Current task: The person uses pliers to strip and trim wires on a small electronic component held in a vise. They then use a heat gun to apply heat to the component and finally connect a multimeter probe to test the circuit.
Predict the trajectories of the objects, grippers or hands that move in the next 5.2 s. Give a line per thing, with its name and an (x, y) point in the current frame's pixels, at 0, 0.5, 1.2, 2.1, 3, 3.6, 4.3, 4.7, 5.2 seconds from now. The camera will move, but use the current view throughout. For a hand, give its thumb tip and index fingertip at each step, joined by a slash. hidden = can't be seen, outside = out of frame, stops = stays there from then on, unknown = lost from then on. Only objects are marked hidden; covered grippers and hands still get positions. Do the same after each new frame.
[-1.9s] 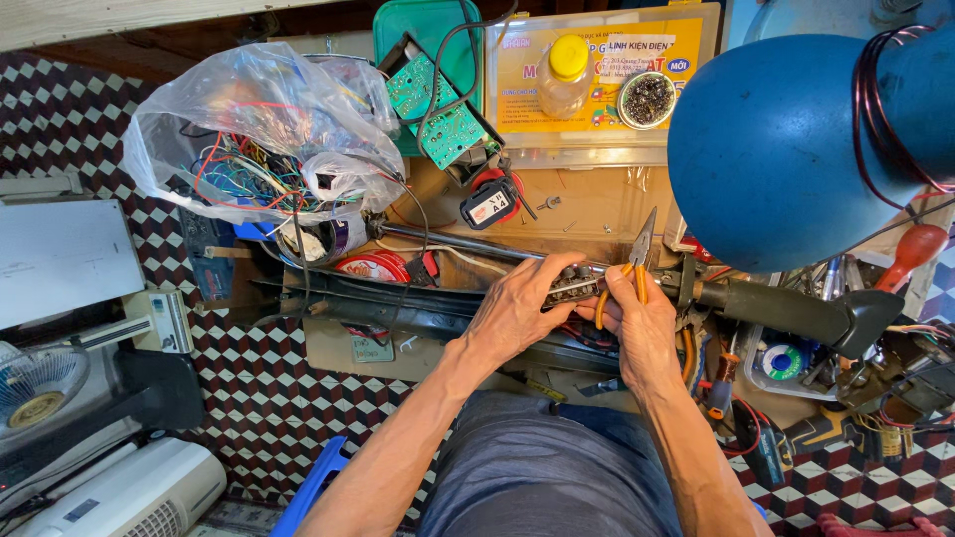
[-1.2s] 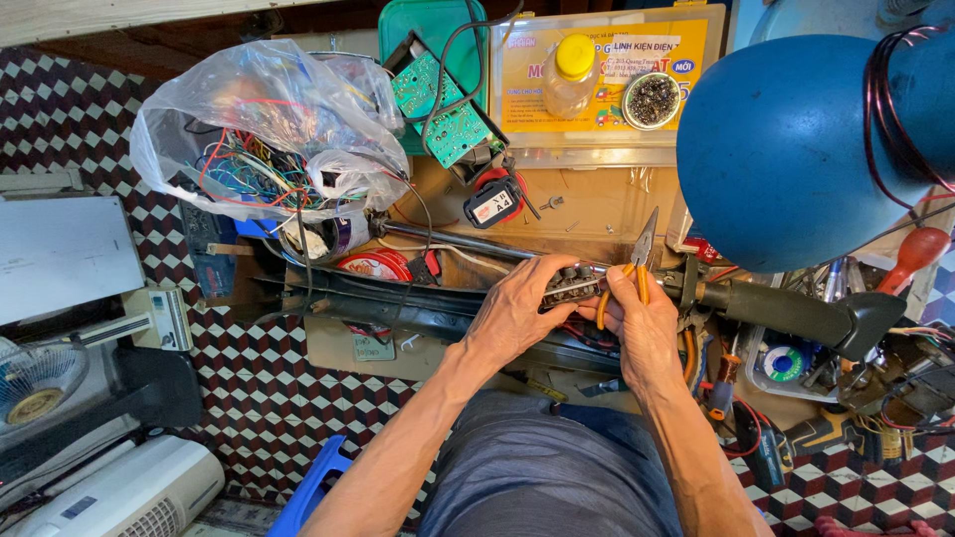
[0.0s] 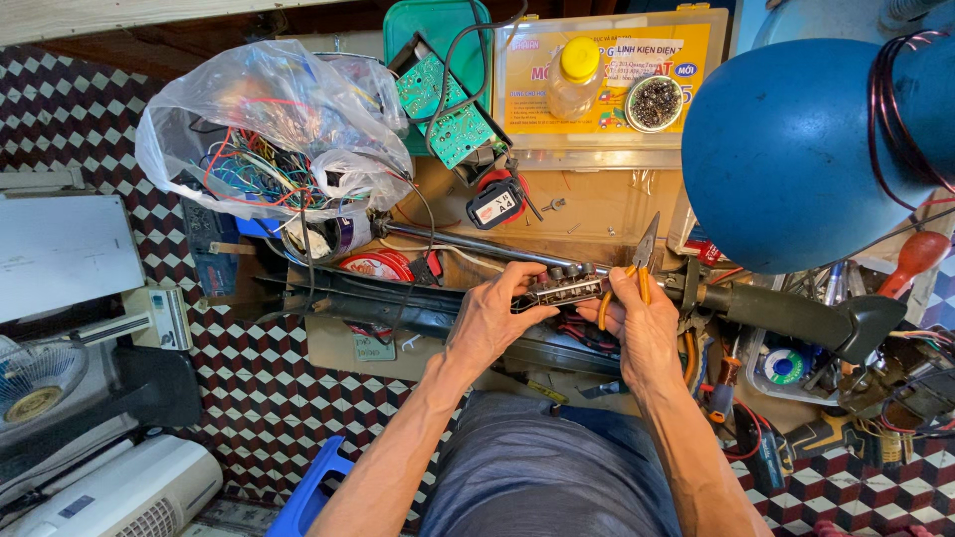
yellow-handled needle-nose pliers: (640, 263) (637, 259) (635, 262) (643, 274) (643, 333) (636, 377) (644, 367) (647, 345) (651, 335)
push-button switch assembly: (564, 288) (561, 290) (564, 292) (571, 301) (567, 357) (559, 378) (569, 367) (571, 357) (577, 352)
left hand: (553, 315)/(539, 270) (552, 315)/(534, 272) (547, 314)/(534, 278) (551, 324)/(539, 286) (535, 381)/(528, 348) (524, 372)/(522, 343) (554, 374)/(531, 326) (544, 366)/(535, 331) (538, 354)/(535, 325)
right hand: (620, 270)/(609, 273) (615, 270)/(607, 275) (614, 273)/(602, 278) (624, 287)/(613, 287) (619, 351)/(612, 338) (599, 401)/(603, 374) (608, 387)/(612, 363) (612, 365)/(617, 345) (615, 354)/(619, 332)

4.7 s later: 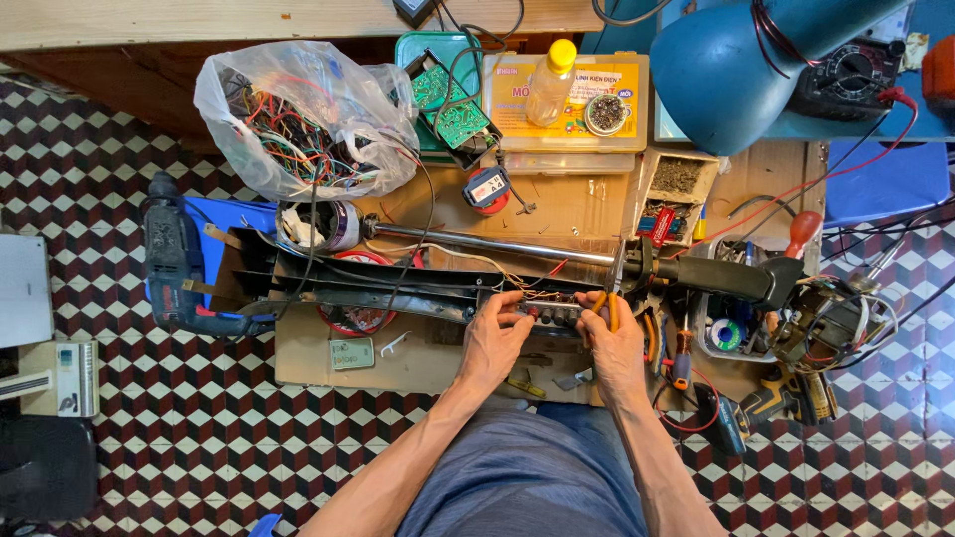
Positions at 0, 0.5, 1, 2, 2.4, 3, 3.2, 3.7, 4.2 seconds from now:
yellow-handled needle-nose pliers: (612, 291) (614, 284) (620, 269) (618, 266) (616, 280) (614, 286) (613, 287) (618, 282) (622, 273)
push-button switch assembly: (552, 310) (556, 306) (562, 293) (557, 295) (553, 295) (554, 302) (552, 301) (571, 298) (561, 296)
thin red wire: (554, 270) (554, 270) (554, 270) (554, 270) (554, 270) (554, 270) (554, 270) (559, 260) (565, 249)
left hand: (531, 318)/(519, 294) (524, 309)/(518, 290) (529, 306)/(530, 294) (526, 309)/(527, 301) (520, 313)/(523, 300) (519, 316)/(521, 306) (518, 315)/(521, 304) (566, 267)/(566, 245) (560, 252)/(561, 240)
right hand: (587, 310)/(588, 296) (588, 302)/(589, 287) (594, 285)/(593, 274) (585, 284)/(591, 277) (587, 301)/(594, 287) (586, 307)/(591, 295) (584, 307)/(591, 294) (588, 301)/(594, 289) (594, 285)/(594, 283)

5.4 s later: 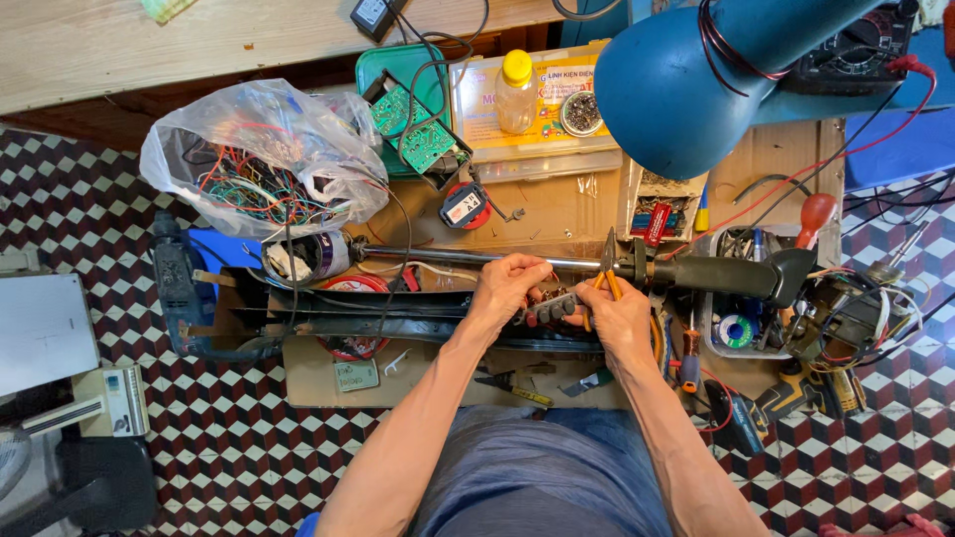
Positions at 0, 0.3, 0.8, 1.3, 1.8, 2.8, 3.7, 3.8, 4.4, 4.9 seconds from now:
yellow-handled needle-nose pliers: (607, 268) (607, 270) (604, 290) (598, 303) (598, 303) (590, 308) (550, 341) (551, 345) (565, 348) (652, 370)
push-button switch assembly: (552, 309) (555, 312) (553, 312) (555, 315) (555, 319) (554, 319) (531, 344) (532, 344) (533, 332) (545, 328)
thin red wire: (554, 277) (553, 280) (542, 321) (548, 337) (560, 343) (554, 331) hidden hidden hidden hidden
left hand: (548, 268)/(547, 269) (550, 270)/(550, 275) (533, 311)/(535, 311) (542, 349)/(543, 336) (549, 356)/(553, 345) (554, 339)/(559, 343) (507, 370)/(514, 366) (510, 370)/(517, 365) (520, 363)/(523, 358) (531, 351)/(534, 348)
right hand: (581, 286)/(583, 289) (579, 291)/(582, 290) (579, 319)/(580, 303) (584, 330)/(585, 311) (584, 328)/(588, 312) (578, 333)/(579, 312) (538, 363)/(540, 346) (538, 364)/(538, 350) (547, 367)/(547, 355) (628, 383)/(622, 380)

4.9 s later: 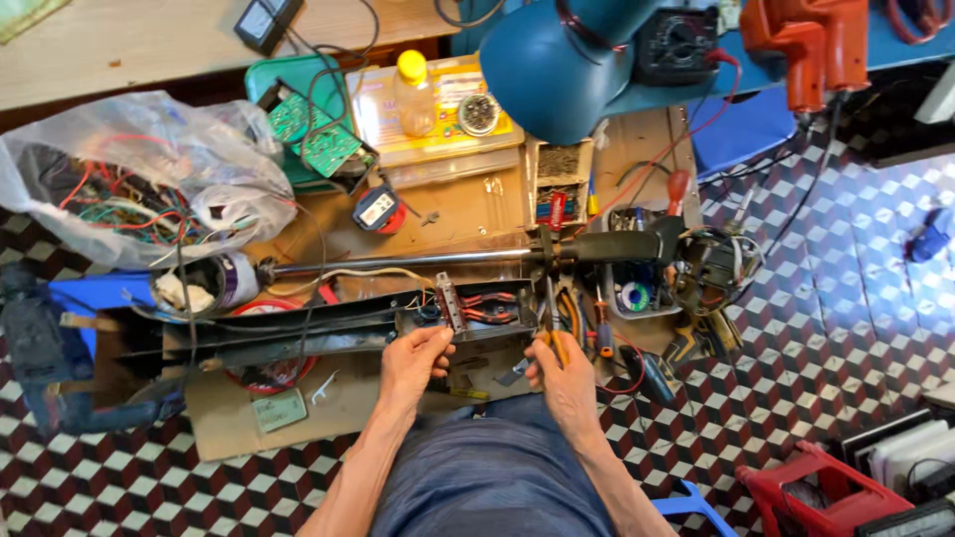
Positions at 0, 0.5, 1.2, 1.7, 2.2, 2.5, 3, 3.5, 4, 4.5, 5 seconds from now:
yellow-handled needle-nose pliers: (554, 325) (656, 304) hidden hidden hidden hidden hidden hidden hidden hidden hidden
orange soldering gun: (836, 30) (836, 30) (836, 30) outside (941, 133) (685, 170) (602, 164) (610, 163) (598, 165) (624, 179) (659, 261)
thin red wire: hidden hidden hidden hidden hidden (447, 335) (442, 349) (428, 358) (430, 362) (424, 361) (425, 355)
left hand: (446, 335)/(449, 333) (460, 329)/(462, 329) (452, 311)/(450, 314) (448, 321)/(442, 324) (459, 347)/(450, 334) (453, 355)/(441, 338) (437, 369)/(431, 362) (458, 377)/(453, 372) (456, 379)/(452, 375) (454, 373)/(450, 368) (453, 367)/(451, 363)
right hand: (536, 341)/(532, 341) (644, 308)/(660, 302) (803, 178)/(818, 162) (806, 38)/(851, 7) (824, 159)/(829, 138) (639, 198)/(638, 205) (572, 194)/(579, 210) (576, 193)/(581, 204) (570, 197)/(579, 203) (587, 208)/(591, 214) (612, 288)/(613, 271)

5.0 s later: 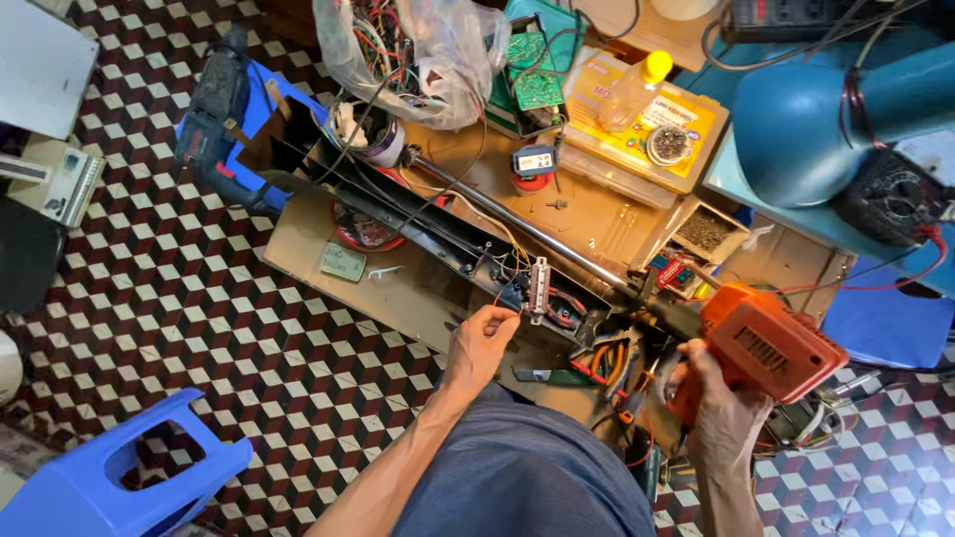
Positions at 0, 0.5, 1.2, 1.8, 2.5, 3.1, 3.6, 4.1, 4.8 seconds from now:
orange soldering gun: (761, 351) (634, 362) (625, 361) (624, 357) (617, 353) stops
right hand: (699, 348)/(707, 338) (593, 387)/(607, 376) (588, 384)/(609, 362) (587, 385)/(604, 366) (581, 379)/(598, 354) (583, 377)/(603, 349) (582, 377)/(603, 354) stops

